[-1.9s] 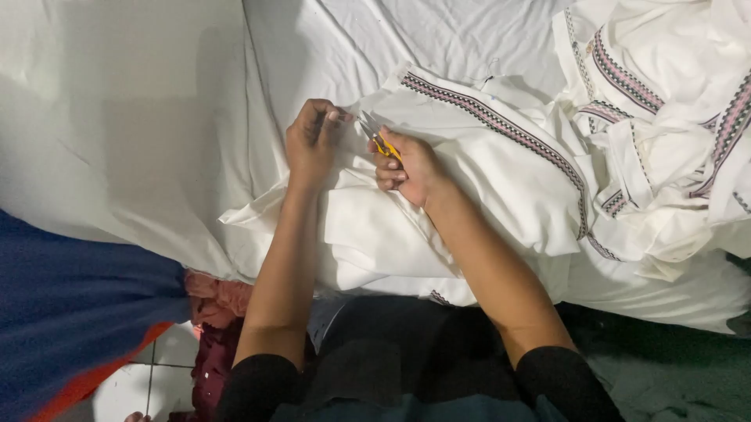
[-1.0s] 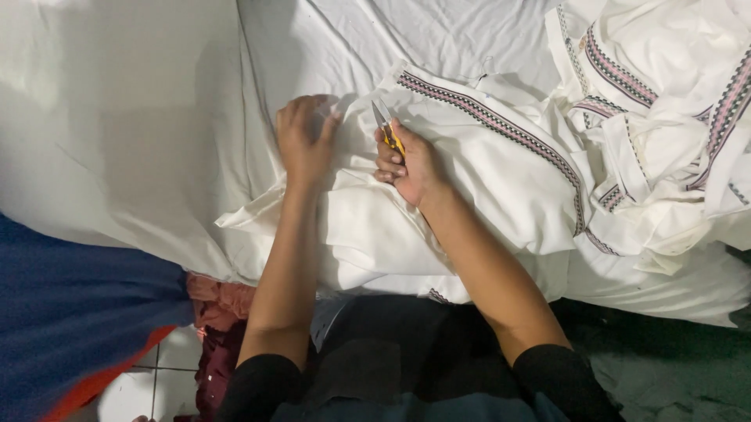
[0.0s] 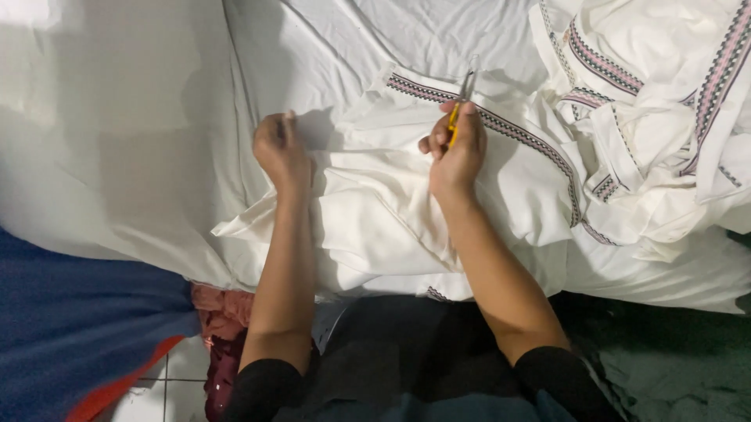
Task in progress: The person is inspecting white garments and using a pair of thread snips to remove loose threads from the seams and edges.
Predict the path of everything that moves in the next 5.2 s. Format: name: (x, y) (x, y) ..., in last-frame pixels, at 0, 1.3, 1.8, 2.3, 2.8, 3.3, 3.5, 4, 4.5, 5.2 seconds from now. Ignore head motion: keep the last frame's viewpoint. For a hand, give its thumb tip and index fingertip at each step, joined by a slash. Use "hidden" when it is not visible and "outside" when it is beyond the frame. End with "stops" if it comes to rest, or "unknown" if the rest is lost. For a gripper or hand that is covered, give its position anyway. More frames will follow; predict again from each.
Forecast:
yellow thread snips: (460, 105) (453, 117) (403, 194) (535, 165) (536, 184) (484, 132) (464, 189) (427, 192) (427, 199) (422, 204)
white shirt with patterned trim: (422, 188) (454, 194) (434, 186) (412, 199) (430, 195) (428, 191) (430, 191) (460, 184) (466, 187) (472, 185)
left hand: (287, 113)/(291, 120) (409, 147)/(413, 108) (272, 184)/(263, 165) (291, 182)/(289, 174) (343, 194)/(307, 151) (372, 242)/(340, 213) (372, 235)/(344, 206) (386, 243)/(385, 221) (371, 164)/(376, 159) (378, 178)/(375, 178)
right hand: (472, 105)/(444, 106) (462, 115)/(439, 121) (406, 199)/(411, 194) (508, 154)/(508, 157) (534, 158)/(521, 149) (489, 126)/(481, 112) (458, 166)/(449, 172) (398, 197)/(406, 197) (399, 210)/(408, 211) (395, 204)/(407, 200)

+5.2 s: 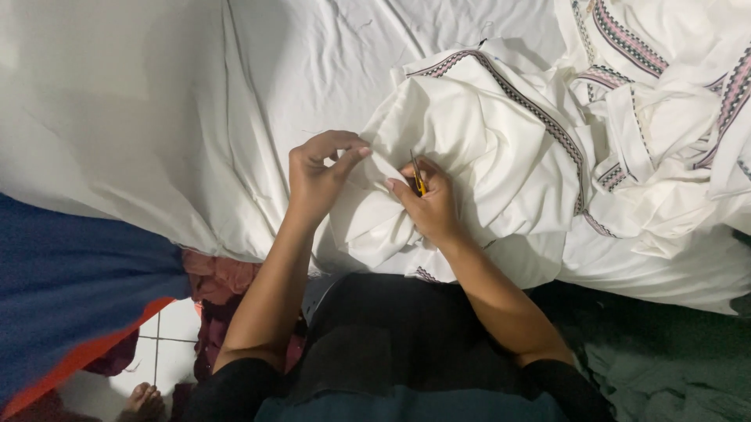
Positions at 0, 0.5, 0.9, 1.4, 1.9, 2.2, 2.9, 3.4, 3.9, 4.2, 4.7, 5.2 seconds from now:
yellow thread snips: (418, 178) (419, 196) (415, 202) (487, 178) (574, 171) (572, 174) (499, 233) (569, 209) (505, 213) (448, 218) (395, 211) (398, 227)
white shirt with patterned trim: (469, 158) (470, 157) (465, 159) (469, 151) (482, 161) (480, 162) (483, 160) (419, 156) (451, 155) (399, 151) (411, 148) (402, 155)
left hand: (372, 147)/(368, 146) (320, 133)/(303, 114) (374, 158)/(380, 151) (396, 195)/(390, 156) (367, 185)/(366, 209) (385, 216)/(382, 205) (395, 185)/(391, 159) (249, 149)/(261, 138) (353, 178)/(375, 175) (232, 154)/(242, 126) (351, 211)/(347, 184) (225, 166)/(232, 170)
right hand: (389, 177)/(402, 173) (393, 189)/(406, 191) (393, 191)/(397, 188) (465, 169)/(461, 173) (550, 156)/(545, 161) (558, 149)/(553, 162) (455, 223)/(482, 205) (545, 194)/(542, 200) (474, 201)/(485, 197) (414, 217)/(431, 201) (398, 204)/(393, 195) (370, 245)/(383, 203)

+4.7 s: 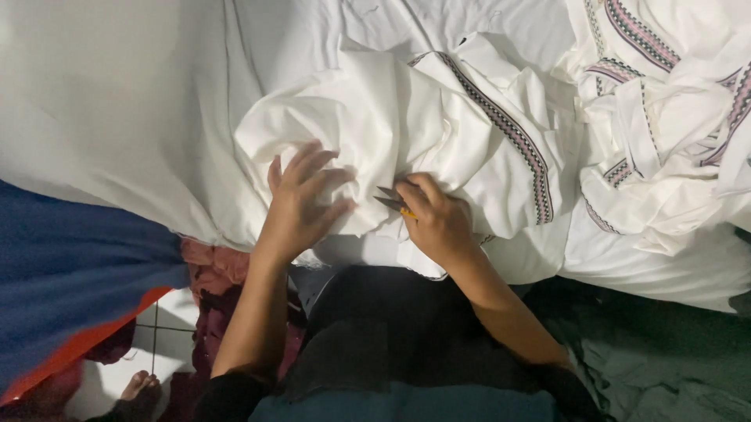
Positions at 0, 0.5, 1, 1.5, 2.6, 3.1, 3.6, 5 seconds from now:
yellow thread snips: (399, 205) (402, 221) (391, 202) (385, 184) (425, 191) (437, 189) (494, 165) (544, 162)
white shirt with patterned trim: (417, 141) (408, 148) (405, 147) (404, 143) (415, 155) (429, 153) (419, 161) (404, 144)
left hand: (354, 204)/(351, 176) (228, 155)/(234, 160) (246, 146)/(247, 151) (225, 151)/(227, 157) (326, 156)/(323, 130) (318, 55)/(322, 60) (358, 247)/(370, 163) (344, 182)/(315, 133)
right hand: (402, 198)/(397, 189) (374, 238)/(388, 196) (372, 194)/(373, 176) (361, 175)/(369, 181) (422, 179)/(415, 182) (432, 178)/(429, 176) (474, 153)/(469, 162) (528, 141)/(539, 131)

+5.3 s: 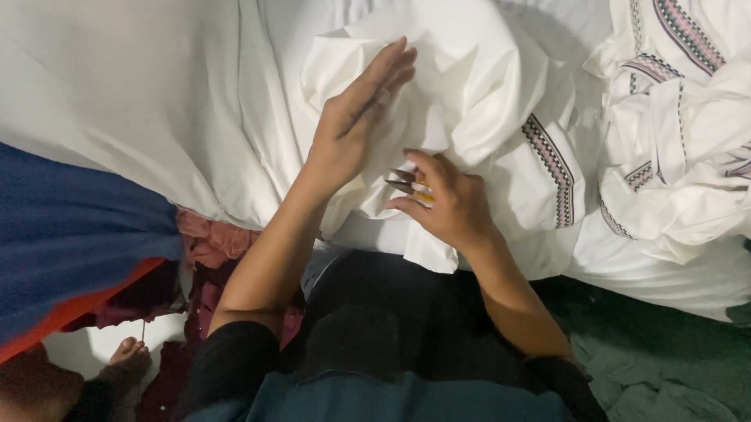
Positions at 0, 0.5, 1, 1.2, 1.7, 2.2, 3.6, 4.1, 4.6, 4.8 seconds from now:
yellow thread snips: (413, 189) (529, 131) (614, 156) (595, 152) (666, 153) (659, 185) (453, 236) (464, 218) (476, 199) (481, 190)
white shirt with patterned trim: (452, 117) (437, 123) (470, 129) (463, 125) (491, 131) (494, 128) (461, 122) (472, 115) stops
left hand: (384, 94)/(398, 47) (356, 196)/(356, 189) (274, 143)/(280, 143) (371, 189)/(341, 128) (257, 151)/(258, 124) (227, 168)/(220, 131) (390, 148)/(406, 143) (486, 287)/(472, 249) (455, 214)/(457, 157) (423, 184)/(427, 141)
right hand: (386, 204)/(409, 156) (506, 128)/(509, 120) (593, 148)/(600, 141) (575, 143)/(580, 134) (627, 153)/(657, 135) (646, 159)/(657, 164) (452, 230)/(459, 222) (479, 171)/(486, 165) (471, 191)/(461, 170) (481, 202)/(461, 176)

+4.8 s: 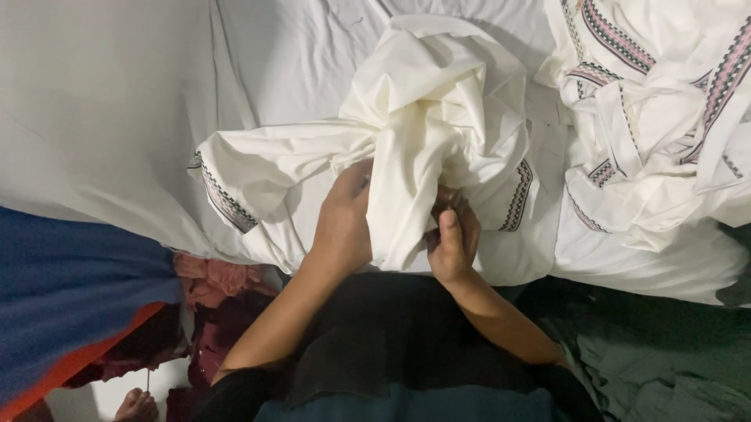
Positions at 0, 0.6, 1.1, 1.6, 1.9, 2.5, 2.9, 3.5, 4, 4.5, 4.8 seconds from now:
yellow thread snips: (449, 203) (579, 200) (573, 183) (564, 188) (590, 186) (535, 180) (449, 223) (507, 160) (431, 188) (481, 169) (520, 155)
white shirt with patterned trim: (422, 135) (422, 133) (419, 131) (425, 134) (399, 98) (347, 121) (331, 160) (336, 158) (352, 155) (369, 146) (386, 123)
left hand: (389, 202)/(386, 163) (115, 135)/(105, 112) (207, 147)/(199, 120) (363, 168)/(372, 161) (156, 96)/(172, 96) (83, 160)/(107, 171) (313, 196)/(320, 187) (222, 186)/(211, 160) (292, 180)/(295, 146) (320, 151)/(337, 134) (276, 92)/(276, 64)
right hand: (450, 213)/(431, 191) (551, 190)/(557, 200) (549, 176)/(555, 159) (545, 171)/(544, 168) (568, 172)/(569, 175) (519, 170)/(534, 155) (414, 216)/(431, 194) (465, 154)/(466, 148) (418, 183)/(433, 176) (418, 157)/(421, 158) (514, 135)/(515, 134)

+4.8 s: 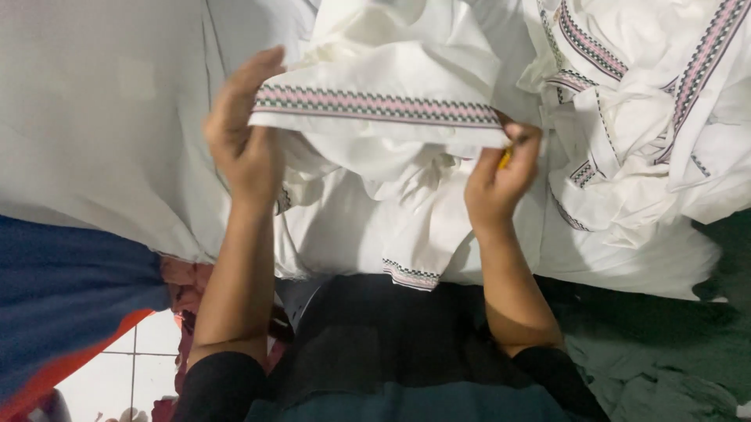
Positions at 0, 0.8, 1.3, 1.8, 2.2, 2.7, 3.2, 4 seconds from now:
yellow thread snips: (508, 155) (552, 160) (545, 156) (509, 149) (507, 156) (441, 188) (372, 221) (391, 219)
white shirt with patterned trim: (381, 123) (373, 135) (366, 134) (371, 131) (370, 128) (365, 132) (356, 142) (356, 135)
left hand: (276, 91)/(277, 65) (183, 162)/(193, 190) (176, 143)/(180, 183) (336, 169)/(330, 159) (352, 152)/(342, 156) (334, 182)/(336, 187) (329, 188)/(330, 195) (339, 224)/(336, 233)
right hand: (502, 136)/(503, 135) (514, 163)/(520, 161) (511, 159)/(513, 163) (486, 149)/(487, 152) (485, 153)/(485, 159) (506, 157)/(506, 147) (375, 212)/(363, 227) (391, 215)/(380, 219)

